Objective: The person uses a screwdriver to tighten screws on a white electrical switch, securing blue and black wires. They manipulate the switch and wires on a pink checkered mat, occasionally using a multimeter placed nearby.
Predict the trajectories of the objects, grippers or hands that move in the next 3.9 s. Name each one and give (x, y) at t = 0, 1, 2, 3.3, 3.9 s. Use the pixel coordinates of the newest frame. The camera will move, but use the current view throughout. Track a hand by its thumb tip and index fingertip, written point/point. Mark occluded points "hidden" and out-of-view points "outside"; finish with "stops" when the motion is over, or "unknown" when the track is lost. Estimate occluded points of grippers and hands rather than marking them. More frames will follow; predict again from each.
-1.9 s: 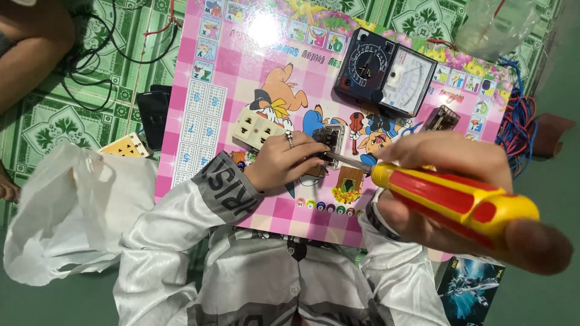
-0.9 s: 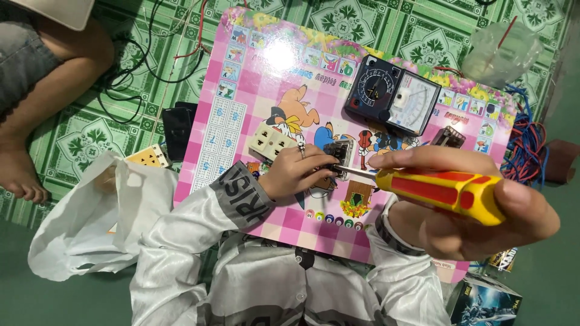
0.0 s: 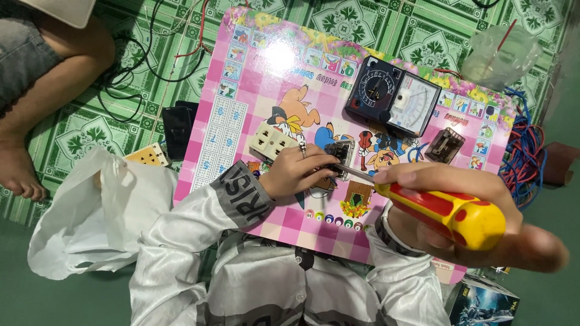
red and yellow screwdriver: (424, 203) (441, 194) (437, 205) (474, 175) (453, 179)
right hand: (427, 200)/(527, 240) (495, 217)/(434, 178) (401, 191)/(428, 227) (497, 189)/(570, 201) (524, 175)/(422, 160)

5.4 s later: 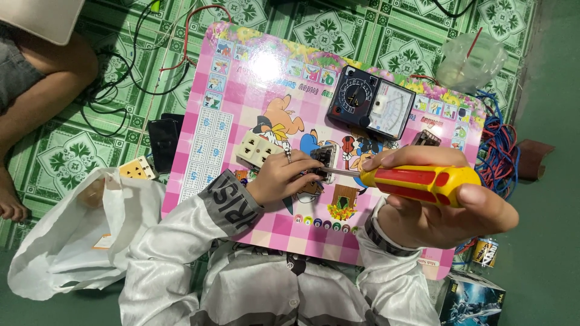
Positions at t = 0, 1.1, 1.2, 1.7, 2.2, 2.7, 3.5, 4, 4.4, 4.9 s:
red and yellow screwdriver: (406, 180) (405, 189) (404, 189) (403, 198) (383, 214) (389, 196) (412, 197) (401, 188) stops
right hand: (421, 198)/(470, 196) (388, 203)/(463, 206) (392, 199)/(463, 204) (437, 224)/(419, 207) (359, 232)/(403, 226) (356, 203)/(428, 221) (394, 203)/(404, 181) (371, 206)/(444, 205) (379, 201)/(452, 207) (376, 202)/(448, 203)

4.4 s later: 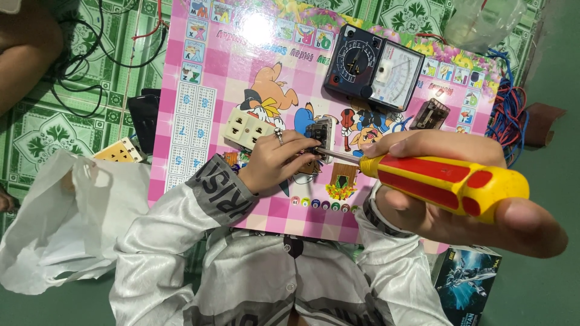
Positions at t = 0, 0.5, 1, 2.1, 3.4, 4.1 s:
red and yellow screwdriver: (424, 180) (421, 177) (421, 178) (419, 181) (410, 186) (409, 185)
right hand: (390, 194)/(494, 212) (386, 195)/(490, 207) (386, 194)/(488, 210) (381, 199)/(483, 213) (362, 152)/(408, 191) (369, 196)/(433, 164)

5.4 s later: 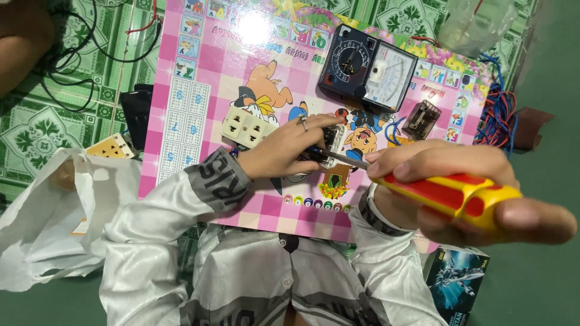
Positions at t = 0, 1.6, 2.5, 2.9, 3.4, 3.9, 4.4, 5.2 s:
red and yellow screwdriver: (426, 189) (432, 203) (439, 196) (438, 197) (504, 185) (387, 186) (371, 160) (393, 173)
white electrical switch with blue wires: (330, 145) (337, 144) (334, 143) (327, 142) (315, 132) (324, 145) (317, 135) (324, 132)
cream double socket: (247, 128) (247, 128) (247, 128) (247, 128) (239, 126) (241, 128) (227, 127) (230, 127)
left hand: (325, 166)/(318, 151) (328, 166)/(321, 150) (330, 166)/(319, 148) (322, 167)/(312, 151) (317, 155)/(306, 136) (318, 165)/(330, 132) (299, 167)/(301, 136) (309, 146)/(296, 143)
right hand: (418, 223)/(503, 215) (412, 169)/(479, 178) (466, 214)/(443, 174) (428, 200)/(550, 252) (559, 221)/outside (394, 202)/(422, 208) (361, 180)/(373, 165) (319, 155)/(347, 115)

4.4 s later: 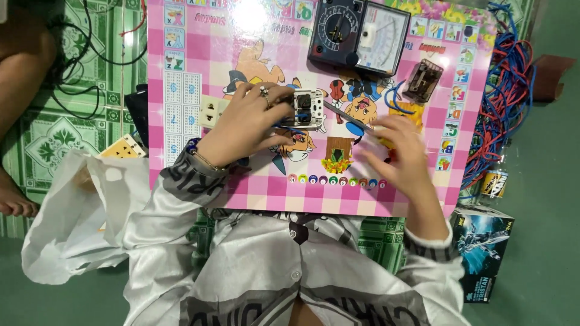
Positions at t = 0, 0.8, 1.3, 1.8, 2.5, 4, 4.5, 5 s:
red and yellow screwdriver: (367, 129) (387, 139) stops
white electrical switch with blue wires: (307, 110) (313, 105) (313, 109) stops
cream double socket: (217, 112) (219, 112) (221, 111) (224, 109) (231, 109) stops
left hand: (293, 144)/(292, 113) (299, 121)/(287, 119) (298, 124)/(285, 124) (299, 120)/(292, 120) (304, 122)/(297, 122) (317, 137)/(301, 122) (299, 122)/(292, 119) (297, 120)/(296, 123)
right hand: (358, 151)/(368, 133) (312, 130)/(334, 84) (313, 138)/(349, 95) (314, 140)/(355, 100) (311, 138)/(333, 99) (312, 136)/(333, 95) (310, 135)/(331, 98) (313, 138)/(333, 103)

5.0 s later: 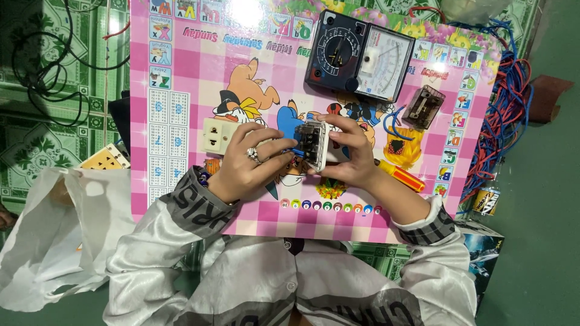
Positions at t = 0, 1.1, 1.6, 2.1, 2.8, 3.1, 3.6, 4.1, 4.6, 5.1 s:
white electrical switch with blue wires: (312, 145) (325, 136) (329, 135) (326, 132) (322, 128) (322, 126) (321, 126) (318, 124) (314, 119) (314, 112)
cream double socket: (222, 136) (234, 130) (235, 127) (230, 123) (230, 123) (227, 120) (227, 120) (225, 117) (223, 112) (222, 110)
small metal screw: hidden hidden hidden (355, 91) (342, 119) (334, 132) (332, 140) (326, 145) (318, 143) (305, 138)
left hand: (292, 156)/(290, 157) (324, 159)/(330, 107) (321, 157)/(332, 107) (313, 157)/(333, 108) (312, 149)/(326, 100) (310, 148)/(327, 101) (310, 151)/(321, 101) (299, 140)/(294, 132) (291, 133)/(297, 130) (290, 129)/(295, 128)
right hand: (308, 169)/(331, 137) (344, 63)/(346, 56) (332, 55)/(337, 57) (356, 79)/(359, 75) (362, 122)/(358, 121) (346, 133)/(342, 131) (334, 146)/(337, 141) (330, 144)/(330, 144) (320, 142)/(321, 143) (313, 133)/(313, 135)

